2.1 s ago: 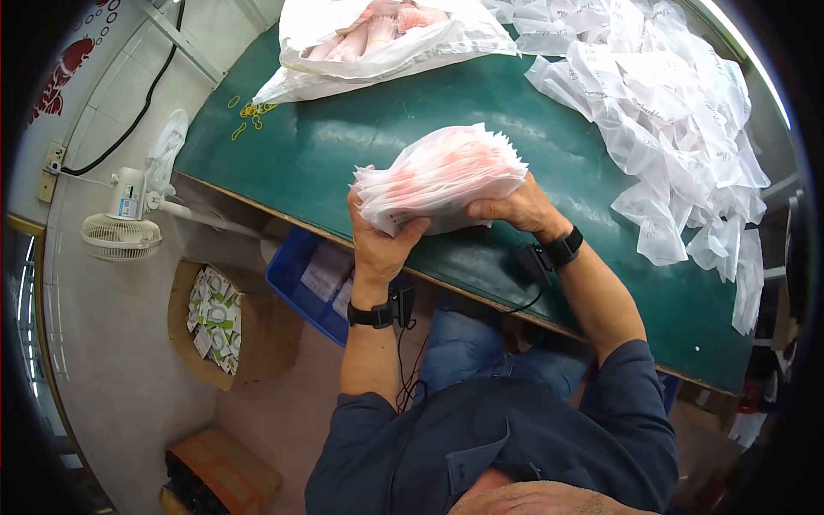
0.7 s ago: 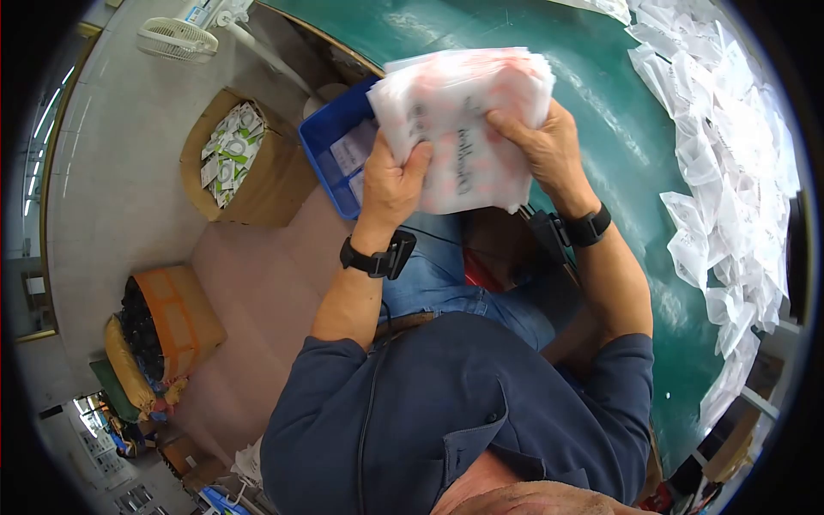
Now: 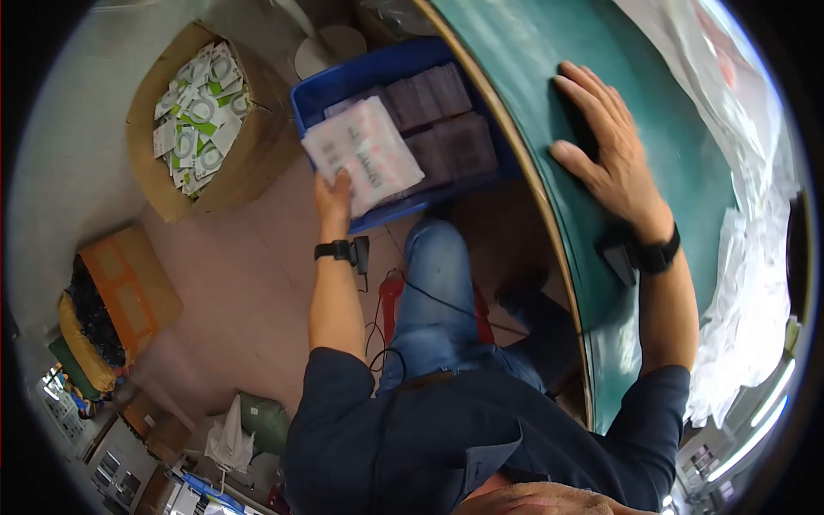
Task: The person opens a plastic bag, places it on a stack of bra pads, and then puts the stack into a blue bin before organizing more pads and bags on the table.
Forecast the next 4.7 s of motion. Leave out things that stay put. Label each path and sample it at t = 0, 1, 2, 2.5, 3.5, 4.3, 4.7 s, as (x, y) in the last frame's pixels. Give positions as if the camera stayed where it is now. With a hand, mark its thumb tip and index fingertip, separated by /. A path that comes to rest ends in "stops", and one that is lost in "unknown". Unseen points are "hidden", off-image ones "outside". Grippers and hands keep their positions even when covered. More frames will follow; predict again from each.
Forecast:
stack of printed pink-white bags: (363, 154) (461, 145) (463, 149) (461, 149) (460, 148) hidden hidden
left hand: (343, 171)/(338, 165) (465, 149)/(461, 145) (463, 155)/(451, 161) (460, 155)/(454, 164) (454, 156)/(452, 160) (424, 136)/(430, 136) (411, 194)/(411, 185)
right hand: (557, 142)/(564, 82) (552, 157)/(570, 80) (555, 166)/(572, 82) (547, 154)/(559, 70) unknown

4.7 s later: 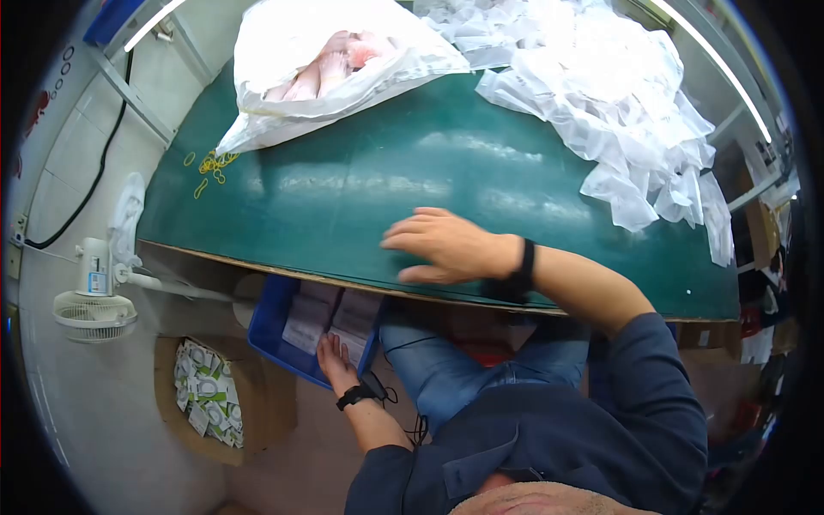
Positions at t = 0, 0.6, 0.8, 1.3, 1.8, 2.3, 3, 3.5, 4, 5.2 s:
bundle of pink-white bags: hidden hidden hidden (341, 75) (340, 75) (370, 105) (586, 242) (590, 250) (597, 262) hidden
yellow rubber band: hidden hidden hidden hidden (338, 77) (364, 115) (575, 261) (576, 264) (589, 267) (580, 297)
left hand: (321, 336)/(324, 332) (395, 269)/(385, 258) (408, 180)/(394, 163) (361, 101)/(343, 86) (350, 92)/(323, 90) (376, 139)/(345, 121) (574, 291)/(559, 250) (569, 293)/(560, 247) (587, 287)/(580, 252) (567, 300)/(564, 293)
right hand: (407, 278)/(389, 245) (625, 277)/(629, 260) (623, 275)/(626, 258) (615, 271)/(619, 247) (614, 270)/(618, 245) (616, 276)/(621, 251) (626, 218)/(608, 185) (614, 247)/(599, 201) (609, 242)/(600, 213) unknown

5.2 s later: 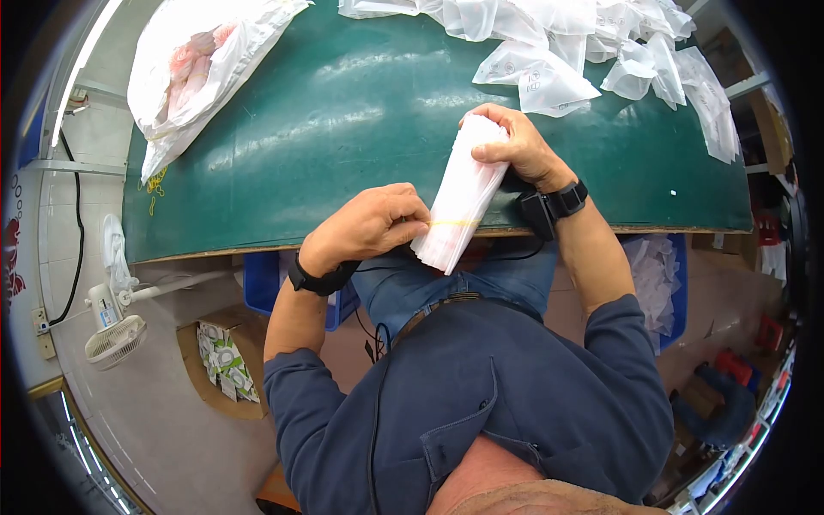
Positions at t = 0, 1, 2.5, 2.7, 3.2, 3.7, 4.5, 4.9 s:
bundle of pink-white bags: hidden (466, 187) (449, 133) (440, 127) (446, 137) (399, 122) (375, 111) (400, 107)
yellow rubber band: (448, 223) (446, 230) (290, 197) (210, 177) hidden hidden hidden hidden
loose translucent plastic bag: (538, 77) (538, 77) (538, 77) (538, 77) (538, 77) (538, 77) (538, 77) (582, 52)
left hand: (425, 229)/(422, 221) (425, 233)/(424, 226) (279, 191)/(279, 196) (199, 185)/(203, 189) (124, 197)/(126, 201) (158, 136)/(151, 133) (361, 167)/(331, 117) (403, 181)/(361, 126)

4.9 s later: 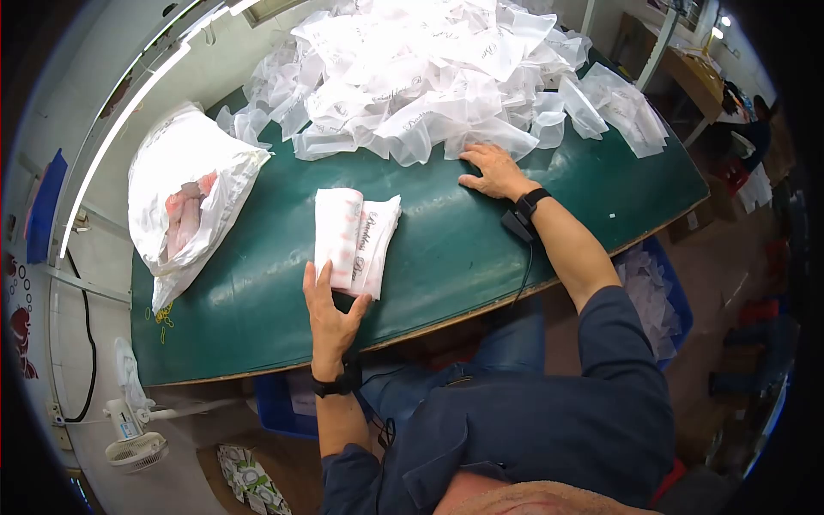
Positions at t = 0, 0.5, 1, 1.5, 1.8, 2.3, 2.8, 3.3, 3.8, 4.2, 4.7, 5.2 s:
loose translucent plastic bag: (489, 136) (432, 143) stops
left hand: (370, 298)/(329, 262) (376, 291)/(333, 261) (374, 294)/(328, 268) (382, 302)/(357, 269) (372, 300)/(348, 268) (377, 288)/(360, 260) (369, 279)/(358, 257) (392, 274)/(372, 234) (373, 266)/(336, 238) (381, 265)/(348, 234) (353, 282)/(334, 260) (358, 279)/(331, 257)
right hand: (465, 179)/(465, 156) (480, 162)/(481, 149) (391, 264)/(390, 234) (373, 255)/(381, 222) (377, 260)/(382, 216) (385, 247)/(390, 213) (384, 247)/(392, 213) (381, 250)/(384, 217) (387, 240)/(390, 215) (376, 250)/(375, 230) stops

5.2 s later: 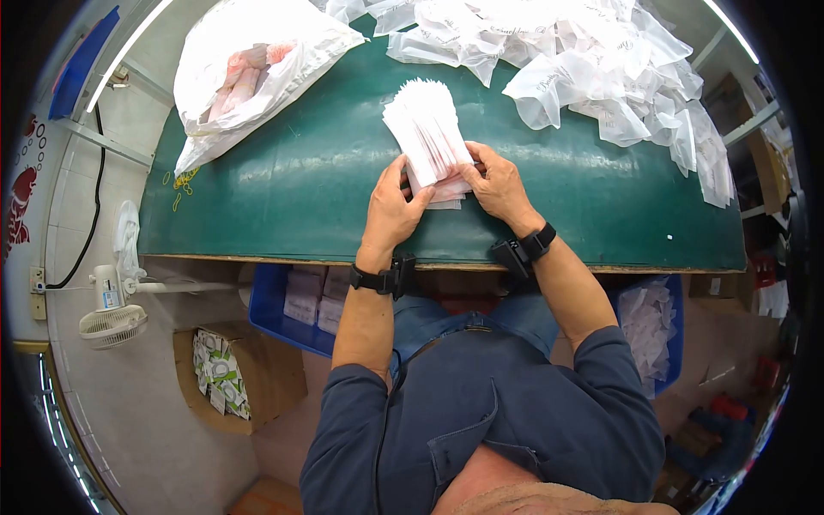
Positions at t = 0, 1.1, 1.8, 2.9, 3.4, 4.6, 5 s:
bundle of pink-white bags: (429, 139) (424, 130) (416, 130) (417, 132) (388, 110) stops
thin stack of printed pink-white bags: hidden hidden hidden (512, 119) (490, 154) (477, 158) (474, 160)
left hand: (432, 190)/(407, 157) (433, 165)/(422, 135) (388, 160)/(383, 139) (438, 190)/(432, 149) (421, 165)/(420, 139) (482, 207)/(471, 167) (477, 201)/(471, 187)
right hand: (462, 164)/(463, 144) (452, 150)/(457, 138) (436, 147)/(442, 128) (547, 141)/(533, 136) (512, 167)/(508, 169) (495, 180)/(503, 173) (498, 182)/(505, 175)

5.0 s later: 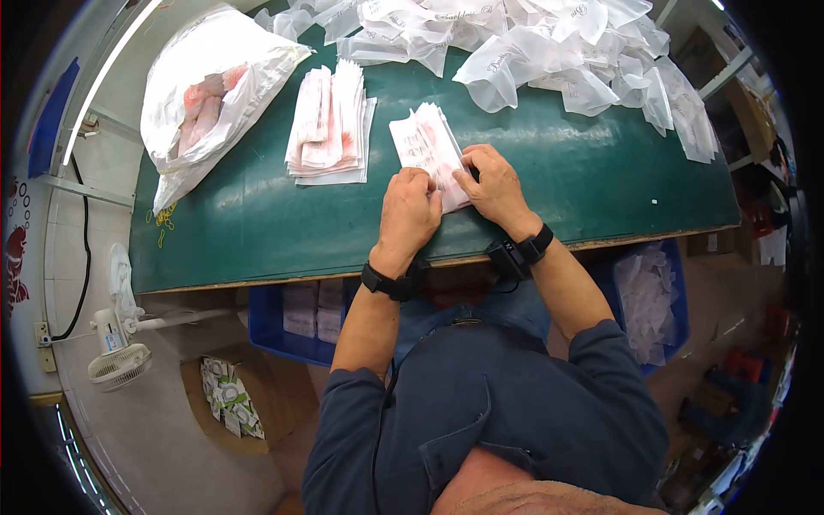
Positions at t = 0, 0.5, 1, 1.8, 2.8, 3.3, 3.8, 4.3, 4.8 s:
bundle of pink-white bags: (330, 125) (330, 125) (330, 125) (330, 125) (330, 125) (330, 125) (330, 125) (308, 117) (308, 121)
thin stack of printed pink-white bags: (430, 154) (431, 154) (428, 150) (426, 152) (406, 148) (420, 149) (435, 144) (434, 143) (412, 142)
left hand: (439, 195)/(431, 183) (446, 194)/(424, 163) (441, 200)/(426, 167) (446, 205)/(422, 170) (403, 179)/(393, 160) (395, 178)/(378, 155) (410, 186)/(402, 152) (346, 139)/(332, 118) (425, 187)/(415, 154)
right hand: (458, 173)/(465, 165) (452, 179)/(460, 165) (450, 175)/(453, 173) (452, 171)/(453, 167) (434, 171)/(450, 132) (458, 147)/(463, 120) (467, 143)/(468, 112) (465, 141)/(468, 111) (450, 141)/(450, 117)

